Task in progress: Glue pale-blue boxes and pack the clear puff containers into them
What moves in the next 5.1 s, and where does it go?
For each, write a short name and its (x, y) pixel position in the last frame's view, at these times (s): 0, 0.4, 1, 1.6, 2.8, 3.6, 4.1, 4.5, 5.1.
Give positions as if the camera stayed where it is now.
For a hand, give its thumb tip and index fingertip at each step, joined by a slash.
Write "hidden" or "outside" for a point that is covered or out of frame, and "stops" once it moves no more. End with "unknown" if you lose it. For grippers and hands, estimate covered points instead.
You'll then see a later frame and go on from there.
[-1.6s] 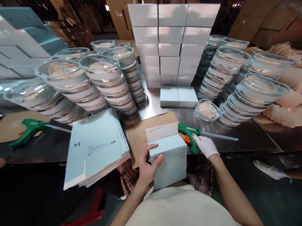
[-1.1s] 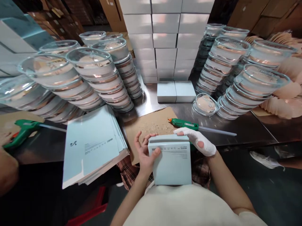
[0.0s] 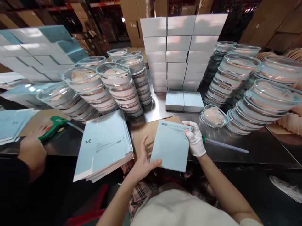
pale-blue box: (171, 146) (155, 99) (160, 98) (160, 98) (156, 99) stops
pale-blue box: (101, 143) (101, 143) (101, 143) (101, 143) (101, 143) (101, 143) (101, 143) (101, 143) (131, 158)
left hand: (161, 155)/(148, 134) (151, 105)/(144, 100) (155, 99)/(151, 99) (167, 103)/(162, 97) (168, 110)/(169, 99) (166, 109)/(169, 101) (168, 110)/(171, 101) (164, 119)/(165, 105) unknown
right hand: (183, 129)/(183, 123) (176, 109)/(177, 99) (179, 112)/(179, 102) (179, 112)/(179, 102) (176, 115)/(175, 104) (185, 110)/(187, 104) (187, 111)/(189, 105) (193, 115)/(197, 106) (203, 125)/(202, 115)

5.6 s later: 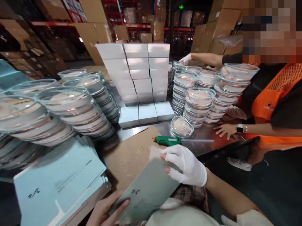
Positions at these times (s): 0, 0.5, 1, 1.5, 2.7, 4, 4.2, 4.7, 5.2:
green hot glue gun: (169, 141) (169, 141) (169, 141) (169, 141) (185, 138) (161, 142) (164, 145) stops
pale-blue box: (147, 190) (159, 193) (169, 172) (162, 173) (151, 176) (148, 178) (153, 179) (152, 187) (134, 170)
right hand: (167, 168)/(161, 155) (171, 187)/(177, 188) unknown

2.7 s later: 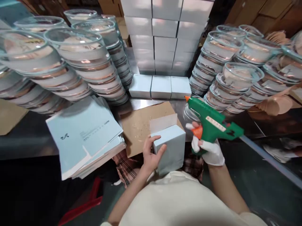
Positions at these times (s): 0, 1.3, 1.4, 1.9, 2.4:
green hot glue gun: (211, 121) (179, 119) (182, 123) stops
pale-blue box: (169, 148) (168, 150) (172, 152) (171, 158) (156, 141)
left hand: (163, 145)/(159, 139) (159, 151)/(156, 143) (161, 152)/(158, 144) (157, 148)/(158, 145) (128, 142)/(128, 137)
right hand: (195, 139)/(193, 132) (182, 126)/(182, 124) (177, 130)/(173, 125) (178, 150)/(169, 145) (187, 160)/(183, 160)

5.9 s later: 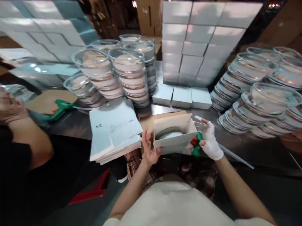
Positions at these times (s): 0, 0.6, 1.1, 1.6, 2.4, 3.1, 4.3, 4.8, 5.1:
green hot glue gun: (198, 141) (198, 141) (207, 135) (210, 159) (208, 147) (207, 137) stops
pale-blue box: (174, 134) (172, 141) (173, 148) (187, 158) (185, 159) (189, 162) (206, 90) (206, 94) (206, 95)
left hand: (160, 151)/(155, 133) (159, 155)/(158, 143) (166, 149)/(160, 142) (185, 152)/(180, 145) (178, 153)/(171, 146) (177, 150)/(169, 141) (177, 147)/(159, 124) (187, 108)/(182, 97) (184, 104)/(180, 99)
right hand: (192, 136)/(196, 121) (196, 137)/(194, 136) (205, 141)/(207, 145) (202, 165)/(204, 164) unknown

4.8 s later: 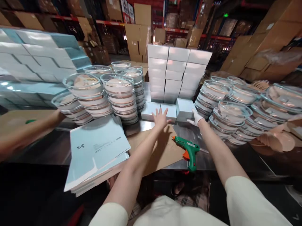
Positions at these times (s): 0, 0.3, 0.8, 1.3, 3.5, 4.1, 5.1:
green hot glue gun: (188, 149) (188, 149) (188, 149) (188, 149) (188, 149) (188, 148) (201, 172)
pale-blue box: (98, 146) (98, 146) (98, 146) (98, 146) (171, 170) (151, 177) (174, 172)
left hand: (171, 120)/(166, 111) (168, 117)/(165, 112) (168, 116)/(166, 109) (102, 148)/(92, 150) (162, 184)/(153, 164) (146, 175)/(141, 167) (173, 166)/(167, 159)
right hand: (190, 108)/(191, 108) (192, 109)/(192, 112) (191, 110)/(189, 113) (189, 149)/(187, 146) (186, 173)/(192, 153) (190, 157)/(193, 157) (190, 178)/(191, 175)

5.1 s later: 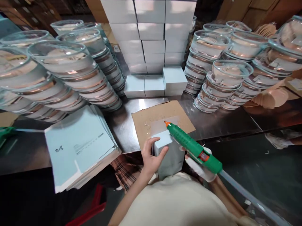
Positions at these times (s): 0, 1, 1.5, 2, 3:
green hot glue gun: (194, 148) (188, 120) stops
pale-blue box: (168, 151) (164, 151) (165, 159) (150, 139) (151, 131)
left hand: (165, 146)/(159, 140) (156, 150)/(151, 142) (151, 149)/(149, 142) (113, 152)/(115, 145) (149, 144)/(129, 135)
right hand: (183, 155)/(185, 151) (189, 122)/(193, 127) (181, 158)/(169, 142) (180, 155)/(176, 149) (223, 68)/(230, 65)

